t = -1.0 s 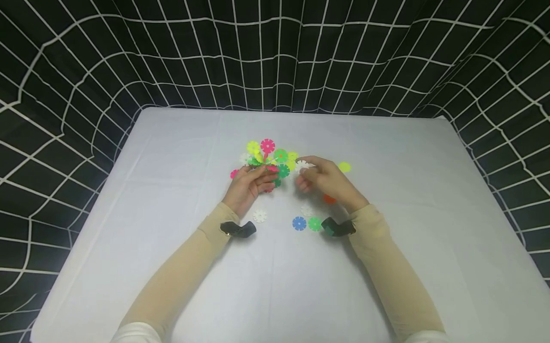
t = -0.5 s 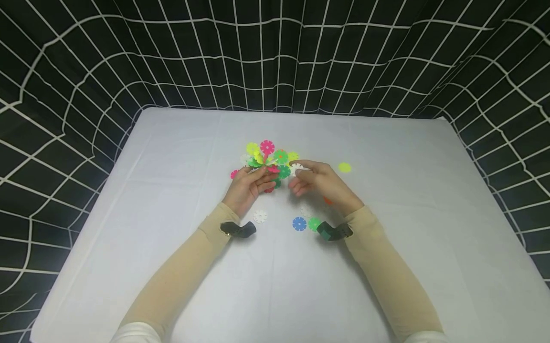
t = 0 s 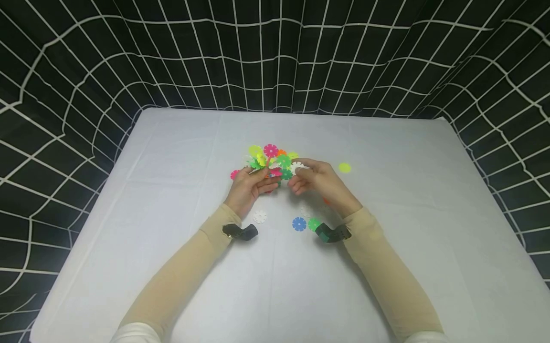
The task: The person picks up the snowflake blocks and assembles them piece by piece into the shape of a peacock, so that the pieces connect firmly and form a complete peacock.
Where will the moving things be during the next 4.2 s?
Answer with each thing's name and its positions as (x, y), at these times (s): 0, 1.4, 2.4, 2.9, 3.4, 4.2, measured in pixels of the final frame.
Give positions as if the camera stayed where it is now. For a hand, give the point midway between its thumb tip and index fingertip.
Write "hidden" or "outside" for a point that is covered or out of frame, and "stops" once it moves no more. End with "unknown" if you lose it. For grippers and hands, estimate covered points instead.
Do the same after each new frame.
white snowflake block: (306, 211) (306, 211) (306, 211) (305, 196) (304, 183) (294, 172)
left hand: (272, 170) (285, 177) (282, 174) stops
right hand: (300, 166) (300, 167) (304, 167) (308, 206) (308, 185) (302, 169)

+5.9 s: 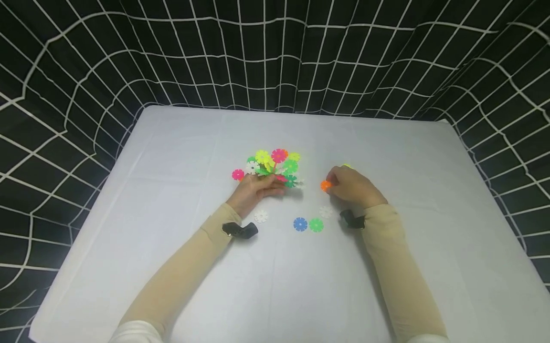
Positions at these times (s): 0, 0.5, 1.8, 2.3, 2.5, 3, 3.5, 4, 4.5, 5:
orange snowflake block: (326, 186) (323, 180) (303, 174) (301, 174) (300, 175) (298, 169) stops
yellow snowflake block: (346, 166) (346, 166) (346, 166) (346, 166) (346, 166) (346, 166) (344, 168) (332, 174) (301, 174) (304, 172)
right hand: (334, 187) (329, 180) (309, 170) (308, 169) (306, 170) (314, 164) (351, 164) (335, 174) (306, 167) (302, 173)

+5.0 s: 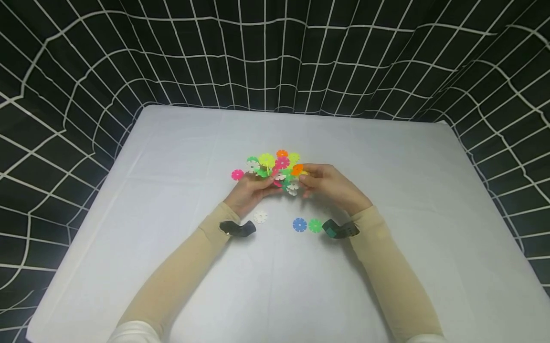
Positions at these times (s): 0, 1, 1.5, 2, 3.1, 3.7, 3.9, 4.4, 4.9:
multicolored snowflake block assembly: (274, 171) (273, 171) (269, 168) (271, 168) (269, 168) (269, 169) (270, 169) (266, 172) (261, 174)
orange snowflake block: (297, 170) (295, 168) (290, 162) (293, 164) (291, 162) (290, 160) (290, 160) (285, 164) (280, 170)
yellow snowflake block: (304, 172) (301, 172) (293, 168) (296, 169) (294, 169) (294, 164) (294, 164) (290, 168) (284, 175)
white snowflake block: hidden hidden (300, 187) (298, 184) (290, 180) (291, 176) (292, 176) (287, 181) hidden
left hand: (282, 179) (280, 177) (269, 170) (269, 172) (271, 176) (276, 176) (278, 175) (282, 175) (278, 171)
right hand: (302, 174) (299, 175) (303, 185) (305, 184) (298, 172) (295, 177) (295, 177) (291, 181) (284, 186)

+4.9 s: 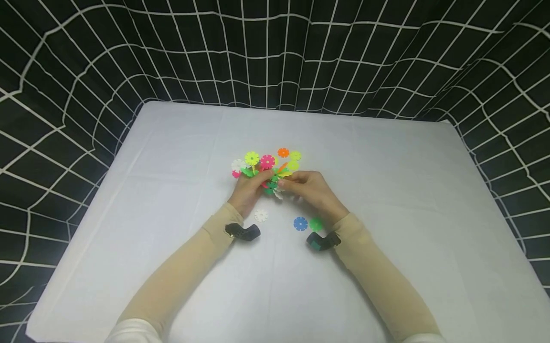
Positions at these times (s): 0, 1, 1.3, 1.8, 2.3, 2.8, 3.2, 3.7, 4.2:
multicolored snowflake block assembly: (262, 172) (266, 176) (268, 177) (267, 182) (268, 188) (266, 188) (265, 187) (259, 183) (261, 183)
orange snowflake block: (282, 169) hidden hidden (285, 189) (282, 199) (277, 202) (275, 200) (271, 191) (273, 190)
yellow snowflake block: (286, 173) (285, 182) (286, 185) (281, 198) (280, 205) (273, 207) (272, 205) (269, 198) (272, 197)
blue snowflake block: (301, 223) (297, 207) (296, 201) (299, 172) (287, 177) (283, 180) (279, 178) (273, 167) (275, 167)
dark green snowflake block: hidden hidden hidden hidden hidden hidden hidden (283, 196) (288, 184)
left hand: (279, 170) (279, 175) (276, 165) (279, 177) (283, 182) (279, 184) (279, 180) (272, 170) (273, 171)
right hand: (285, 185) (301, 201) (301, 205) (302, 174) (293, 178) (288, 181) (285, 177) (292, 196) (293, 190)

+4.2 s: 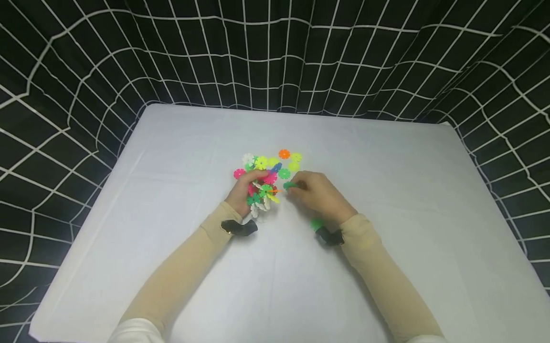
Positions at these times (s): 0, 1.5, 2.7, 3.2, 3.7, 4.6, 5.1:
dark green snowflake block: (290, 185) (283, 176) stops
light green snowflake block: (284, 173) (284, 173) (296, 194) (291, 179) (287, 181) (284, 180) (281, 181)

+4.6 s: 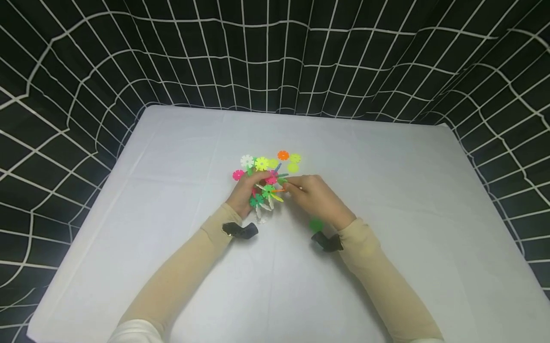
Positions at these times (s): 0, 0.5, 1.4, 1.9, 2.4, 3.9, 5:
multicolored snowflake block assembly: (263, 185) (262, 184) (263, 187) (263, 187) (264, 189) (263, 186) (266, 198)
orange snowflake block: (278, 191) (277, 189) (275, 196) (274, 197) (276, 200) (274, 194) (275, 214)
yellow snowflake block: (277, 197) (274, 196) (272, 203) (271, 204) (271, 206) (271, 202) (267, 218)
blue snowflake block: (277, 169) (275, 168) (277, 172) (277, 172) (277, 173) (276, 170) (286, 190)
white snowflake block: (262, 219) (262, 219) (281, 186) (278, 187) (279, 187) hidden hidden
yellow snowflake block: (293, 168) (293, 168) (293, 168) (293, 168) (293, 168) (296, 190) (289, 177)
right hand: (288, 188) (289, 185) (287, 195) (282, 194) (284, 190) (303, 192) (298, 176)

